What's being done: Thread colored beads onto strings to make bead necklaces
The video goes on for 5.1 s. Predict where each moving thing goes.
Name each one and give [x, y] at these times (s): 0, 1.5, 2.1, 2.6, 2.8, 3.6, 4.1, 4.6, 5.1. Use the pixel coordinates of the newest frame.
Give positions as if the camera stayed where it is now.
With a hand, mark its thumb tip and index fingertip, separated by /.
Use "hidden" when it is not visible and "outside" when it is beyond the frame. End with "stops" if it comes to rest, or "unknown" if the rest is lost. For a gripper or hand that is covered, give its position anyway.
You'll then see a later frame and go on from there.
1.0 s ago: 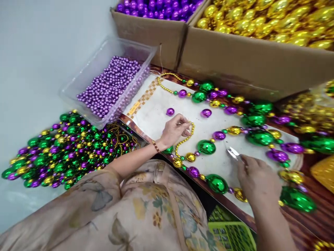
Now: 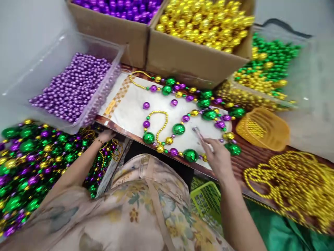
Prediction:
green, purple and gold bead necklace: [183, 136] [195, 132] [194, 133] [197, 133] [205, 132] [229, 129] [220, 118] stops
pink thread snips: [200, 135] [207, 135] stops
blue lighter: hidden hidden [235, 139] [269, 151] [222, 146] [232, 128] [218, 101] [226, 98] [221, 101]
left hand: [124, 133]/[121, 134] [174, 139]/[171, 136] [161, 137]/[163, 140] [170, 142]/[167, 141] [183, 142]/[180, 141] [210, 115]/[207, 114] [208, 94]/[203, 98] [213, 90]/[205, 95] [216, 93]/[208, 100]
right hand: [203, 143]/[201, 141] [246, 150]/[241, 148] [237, 145]/[237, 145] [235, 150]/[231, 150] [211, 146]/[208, 149] [229, 131]/[223, 129] [221, 93]/[212, 111] [225, 101]/[216, 103] [223, 96]/[214, 112]

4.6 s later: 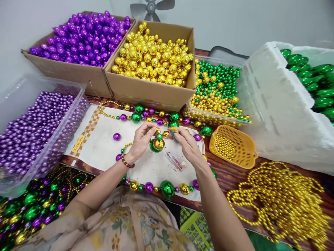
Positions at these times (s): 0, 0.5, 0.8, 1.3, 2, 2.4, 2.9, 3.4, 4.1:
green, purple and gold bead necklace: [163, 155] [164, 157] [163, 156] [163, 156] [164, 157] [169, 162] [166, 164] stops
pink thread snips: [175, 161] [175, 161] [175, 161] [175, 161] [175, 161] [175, 161] [174, 157] [187, 157] [191, 173]
blue lighter: [174, 131] [170, 135] [170, 135] [170, 136] [218, 154] [211, 159] [215, 163] [215, 163] hidden
left hand: [158, 127]/[157, 129] [162, 130]/[160, 133] [162, 131]/[161, 134] [163, 131]/[162, 134] [153, 129]/[153, 129] [157, 131]/[157, 132] [154, 124]/[152, 124] [151, 124]/[150, 123] [156, 130]/[152, 132]
right hand: [173, 134]/[169, 134] [169, 131]/[170, 143] [171, 132]/[174, 144] [172, 134]/[174, 144] [215, 154]/[215, 153] [214, 161]/[212, 158] [175, 156]/[177, 156] [186, 156]/[185, 153] [177, 111]/[173, 110]

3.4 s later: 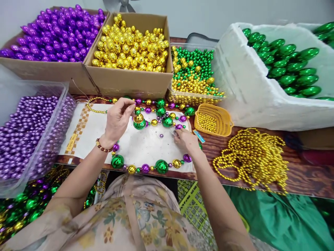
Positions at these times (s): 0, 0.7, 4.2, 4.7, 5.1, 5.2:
green, purple and gold bead necklace: [151, 138] [154, 135] outside outside outside outside
left hand: [136, 106]/[135, 106] [140, 109]/[137, 113] unknown
right hand: [176, 136]/[175, 134] [154, 89]/[152, 89] outside outside outside outside

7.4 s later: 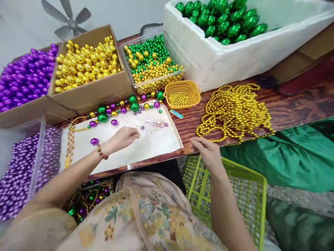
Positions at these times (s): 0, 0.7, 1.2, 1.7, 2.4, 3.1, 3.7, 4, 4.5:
long strand of small gold beads: [235, 112] [227, 108] [226, 106] [206, 106] [208, 104] [209, 102] [220, 104] [225, 103] [228, 104]
thin beading needle: hidden hidden hidden [154, 133] [161, 132] [165, 134] hidden hidden hidden
left hand: [137, 136]/[135, 143] [153, 144]/[155, 144] [152, 139]/[154, 141] [152, 125]/[152, 128] [160, 128]/[158, 132] [164, 130]/[163, 136] [170, 136]/[168, 140] [172, 133]/[169, 135] [169, 133]/[170, 132]
right hand: [191, 141]/[189, 141] [184, 131]/[184, 132] [203, 127]/[198, 128] [161, 129]/[161, 133] [160, 135]/[158, 137] [161, 138]/[159, 140] [171, 138]/[167, 138] [177, 137]/[175, 141] [169, 135]/[165, 127]

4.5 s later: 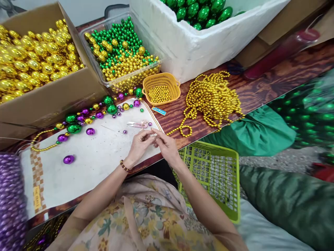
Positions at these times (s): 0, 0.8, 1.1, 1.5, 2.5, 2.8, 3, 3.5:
long strand of small gold beads: [211, 101] [209, 102] [208, 102] [206, 103] [207, 105] [206, 104] [204, 105] [201, 104]
thin beading needle: hidden [151, 134] [151, 133] [164, 123] hidden hidden hidden hidden
left hand: [155, 136]/[155, 134] [151, 135]/[152, 137] [152, 134]/[151, 139] [152, 137]/[151, 142] [126, 137]/[126, 139] [112, 135]/[113, 137] [119, 140]/[121, 139] [121, 152]/[124, 154]
right hand: [154, 138]/[149, 129] [154, 134]/[149, 134] [152, 133]/[152, 135] [162, 126]/[164, 131] [146, 145]/[145, 140] [149, 143]/[148, 141] [147, 143]/[146, 141] [150, 144]/[149, 141]

